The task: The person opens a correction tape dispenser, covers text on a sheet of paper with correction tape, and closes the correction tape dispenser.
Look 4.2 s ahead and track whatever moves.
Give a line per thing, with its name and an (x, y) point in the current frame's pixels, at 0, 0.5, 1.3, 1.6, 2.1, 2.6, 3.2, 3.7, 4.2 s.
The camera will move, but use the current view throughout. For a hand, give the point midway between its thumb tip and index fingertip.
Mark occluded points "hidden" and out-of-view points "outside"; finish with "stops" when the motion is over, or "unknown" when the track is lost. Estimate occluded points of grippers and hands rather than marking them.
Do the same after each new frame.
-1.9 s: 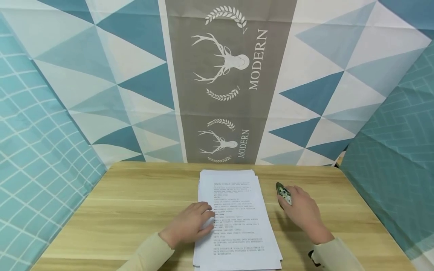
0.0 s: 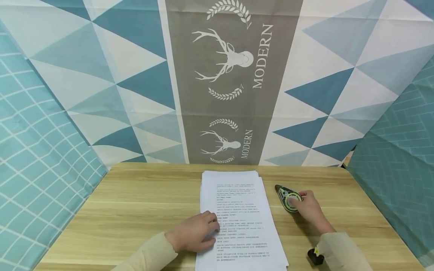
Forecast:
black and green correction tape dispenser: (289, 199) (290, 194) (286, 193) (284, 195) (276, 197) (270, 199) (265, 201) (260, 202) (254, 203)
small dark dispenser cap: (278, 187) (276, 183) (267, 186) (263, 189) (257, 193) (250, 196) (245, 199) (240, 200) (234, 202)
left hand: (213, 238) (212, 238) (212, 235) (210, 231) (208, 225) (207, 220) (205, 209) (208, 206) (215, 205)
right hand: (294, 198) (293, 193) (285, 191) (282, 192) (275, 194) (268, 197) (263, 199) (258, 200) (251, 201)

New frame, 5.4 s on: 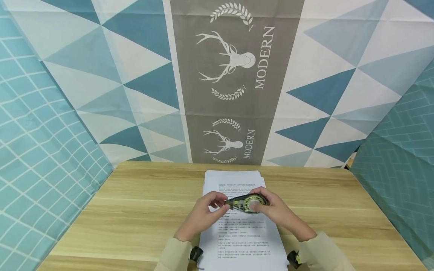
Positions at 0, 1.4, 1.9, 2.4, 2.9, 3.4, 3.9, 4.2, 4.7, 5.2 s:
black and green correction tape dispenser: (248, 203) (245, 201) (244, 200) (253, 199) (256, 199) (257, 200) stops
small dark dispenser cap: (229, 203) (224, 200) (222, 199) (203, 192) (178, 192) (162, 194) (159, 200) (159, 203) stops
left hand: (225, 205) (224, 203) (221, 202) (200, 195) (174, 194) (156, 197) (152, 202) (152, 206) stops
right hand: (246, 202) (243, 199) (242, 198) (252, 197) (255, 197) stops

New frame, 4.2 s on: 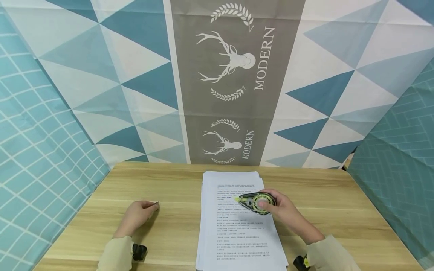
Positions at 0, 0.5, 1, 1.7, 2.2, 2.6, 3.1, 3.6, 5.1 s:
left hand: (150, 207) (148, 207) (148, 208) (147, 204) (165, 200) (186, 207) (206, 227) (210, 231) (211, 233)

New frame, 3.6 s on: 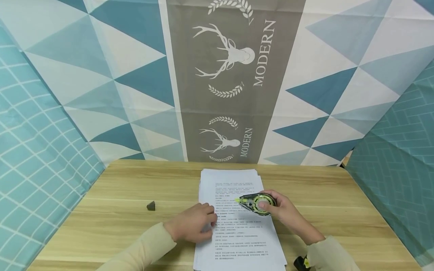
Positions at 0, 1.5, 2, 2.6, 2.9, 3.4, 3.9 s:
black and green correction tape dispenser: (258, 203) (254, 207) (249, 207) (245, 207) stops
right hand: (255, 202) (251, 206) (244, 207) (239, 210) (238, 210) stops

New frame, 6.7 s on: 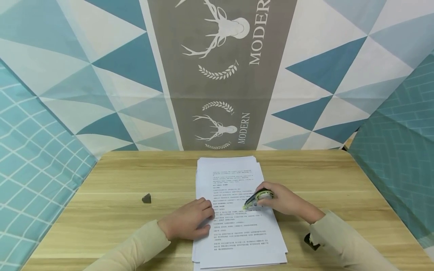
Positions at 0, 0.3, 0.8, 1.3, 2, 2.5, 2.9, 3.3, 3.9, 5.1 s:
black and green correction tape dispenser: (258, 199) (259, 197) (264, 198) (261, 206) (252, 221) (247, 224) (244, 224) (241, 225) (249, 224) (275, 221)
left hand: (207, 225) (206, 226) (206, 227) (206, 240) (205, 246) stops
right hand: (253, 200) (254, 200) (258, 200) (255, 210) (246, 225) (240, 228) (236, 228) (235, 230) (244, 228) (269, 225)

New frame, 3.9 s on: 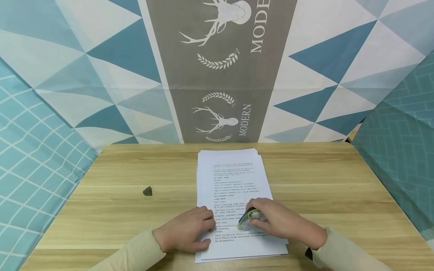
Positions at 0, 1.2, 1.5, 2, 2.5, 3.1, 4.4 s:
black and green correction tape dispenser: (250, 218) (276, 215) (278, 215) (283, 215) (285, 214) (281, 211) (274, 209)
left hand: (206, 239) (206, 239) (206, 239) (206, 240) (206, 240) (205, 237) (138, 196)
right hand: (245, 222) (270, 219) (272, 219) (276, 219) (279, 217) (276, 208) (271, 204)

